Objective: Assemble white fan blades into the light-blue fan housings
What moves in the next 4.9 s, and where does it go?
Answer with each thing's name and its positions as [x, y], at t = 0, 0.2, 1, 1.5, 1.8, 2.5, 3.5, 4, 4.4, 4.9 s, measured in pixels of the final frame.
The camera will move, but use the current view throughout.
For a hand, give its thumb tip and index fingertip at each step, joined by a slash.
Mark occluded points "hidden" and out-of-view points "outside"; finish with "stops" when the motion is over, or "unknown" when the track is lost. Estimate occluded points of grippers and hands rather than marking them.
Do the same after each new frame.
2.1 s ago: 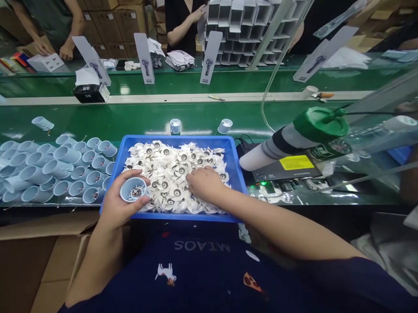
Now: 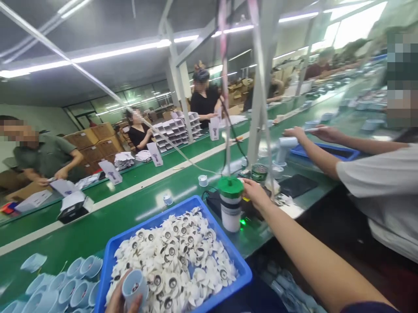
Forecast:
light-blue fan housing: hidden [133, 293] [137, 288] [136, 294] [134, 291] [158, 291] [155, 216] [151, 209] [182, 203] [182, 203]
light-blue fan housing: hidden hidden hidden hidden hidden hidden hidden [86, 275] [88, 257] [139, 295]
white dispenser with green cap: [231, 203] [231, 203] [231, 203] [231, 203] [231, 203] [231, 203] [231, 203] [231, 203] [231, 203] [221, 197]
white fan blade: hidden hidden hidden hidden hidden [168, 265] [155, 213] [150, 207] [180, 202] [180, 202]

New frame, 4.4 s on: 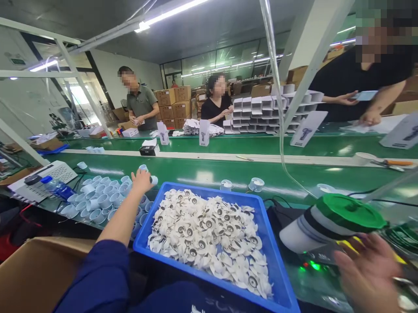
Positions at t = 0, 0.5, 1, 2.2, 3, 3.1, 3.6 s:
light-blue fan housing: [152, 181] [179, 226] [219, 257] [176, 218] [175, 235] [175, 235] [187, 243]
white dispenser with green cap: [327, 223] [309, 215] [263, 191] [334, 228] stops
white fan blade: hidden hidden hidden hidden [212, 228] [208, 226] [194, 236]
left hand: [155, 180]/[152, 173] [182, 236]/[181, 211] [223, 273]/[226, 243] [178, 227]/[175, 207] [181, 253]/[178, 229] [182, 256]/[179, 227] [197, 268]/[191, 221]

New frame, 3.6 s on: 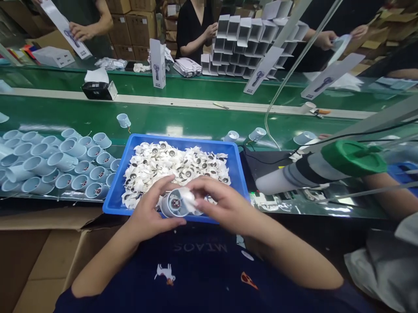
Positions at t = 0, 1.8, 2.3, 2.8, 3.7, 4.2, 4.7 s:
light-blue fan housing: [175, 204] [209, 115] [219, 126] stops
light-blue fan housing: [123, 120] [123, 120] [143, 117] [156, 137] [231, 205] [228, 207] [159, 175]
white dispenser with green cap: [317, 166] [317, 166] [317, 166] [320, 168] [392, 128] [367, 127] [314, 156]
white fan blade: [187, 199] [212, 111] [220, 124] stops
left hand: [184, 220]/[173, 176] [181, 126]/[179, 121] [145, 123]/[141, 118] [138, 147]/[122, 122] [230, 216]/[222, 200] [222, 219]/[220, 191] [164, 182]/[152, 167]

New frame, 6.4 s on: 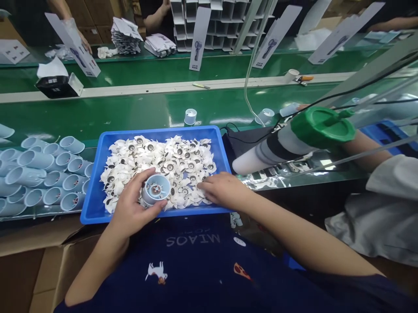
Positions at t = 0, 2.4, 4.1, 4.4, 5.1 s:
light-blue fan housing: [156, 190] [147, 103] [153, 114] stops
light-blue fan housing: hidden hidden [89, 151] [156, 195] [191, 217]
white dispenser with green cap: [294, 140] [294, 140] [291, 143] [325, 130] hidden
white fan blade: [202, 187] [146, 98] [151, 108] stops
left hand: [162, 198]/[154, 172] [151, 108]/[149, 100] [91, 162]/[70, 131] [159, 206]/[154, 173] [196, 223]/[200, 209]

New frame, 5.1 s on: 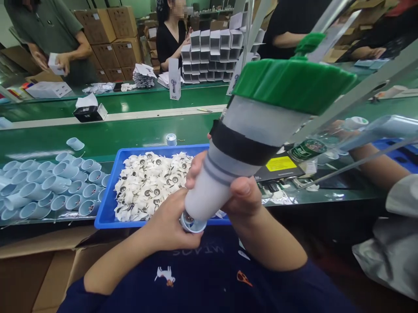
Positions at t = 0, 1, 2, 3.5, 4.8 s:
light-blue fan housing: [192, 221] [117, 187] [128, 191] [156, 162] [172, 120]
white dispenser with green cap: [248, 139] [281, 154] stops
white fan blade: hidden hidden [192, 180] [156, 160] [173, 117]
left hand: [196, 227]/[199, 214] [123, 189]/[113, 177] [132, 201]/[128, 180] [162, 174]/[163, 159] [175, 128]/[173, 116]
right hand: [239, 183]/[200, 170] [220, 194]/[221, 189] [196, 184]/[194, 177] [236, 203]/[229, 204] [240, 221]/[230, 220]

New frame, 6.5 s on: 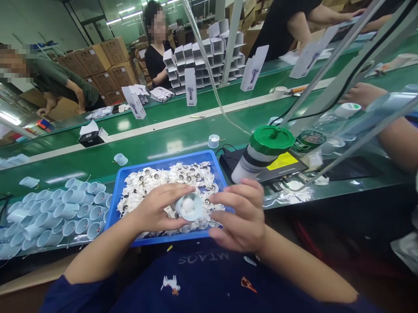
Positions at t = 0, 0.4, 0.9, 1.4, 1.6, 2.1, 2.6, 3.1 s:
light-blue fan housing: [189, 207] [198, 201] [159, 153] [164, 157] stops
light-blue fan housing: [120, 159] [120, 159] [120, 159] [123, 164] [115, 145] [142, 219] [188, 243] [189, 238]
white dispenser with green cap: [263, 154] [263, 154] [263, 154] [263, 154] [263, 154] [266, 166] hidden hidden
white fan blade: [189, 206] [197, 200] [159, 151] [164, 154] stops
left hand: [191, 220]/[198, 188] [193, 216]/[202, 185] [166, 145]/[163, 140] [132, 154]/[128, 152] [126, 146]/[118, 139] [151, 229]/[153, 198] [209, 261]/[201, 227] [209, 251]/[201, 225]
right hand: [206, 232]/[201, 214] [220, 234]/[207, 210] [252, 242]/[238, 233] [285, 219]/[278, 207] [262, 180]/[275, 160] [265, 172]/[258, 161] [219, 196]/[190, 183] [218, 207]/[192, 189]

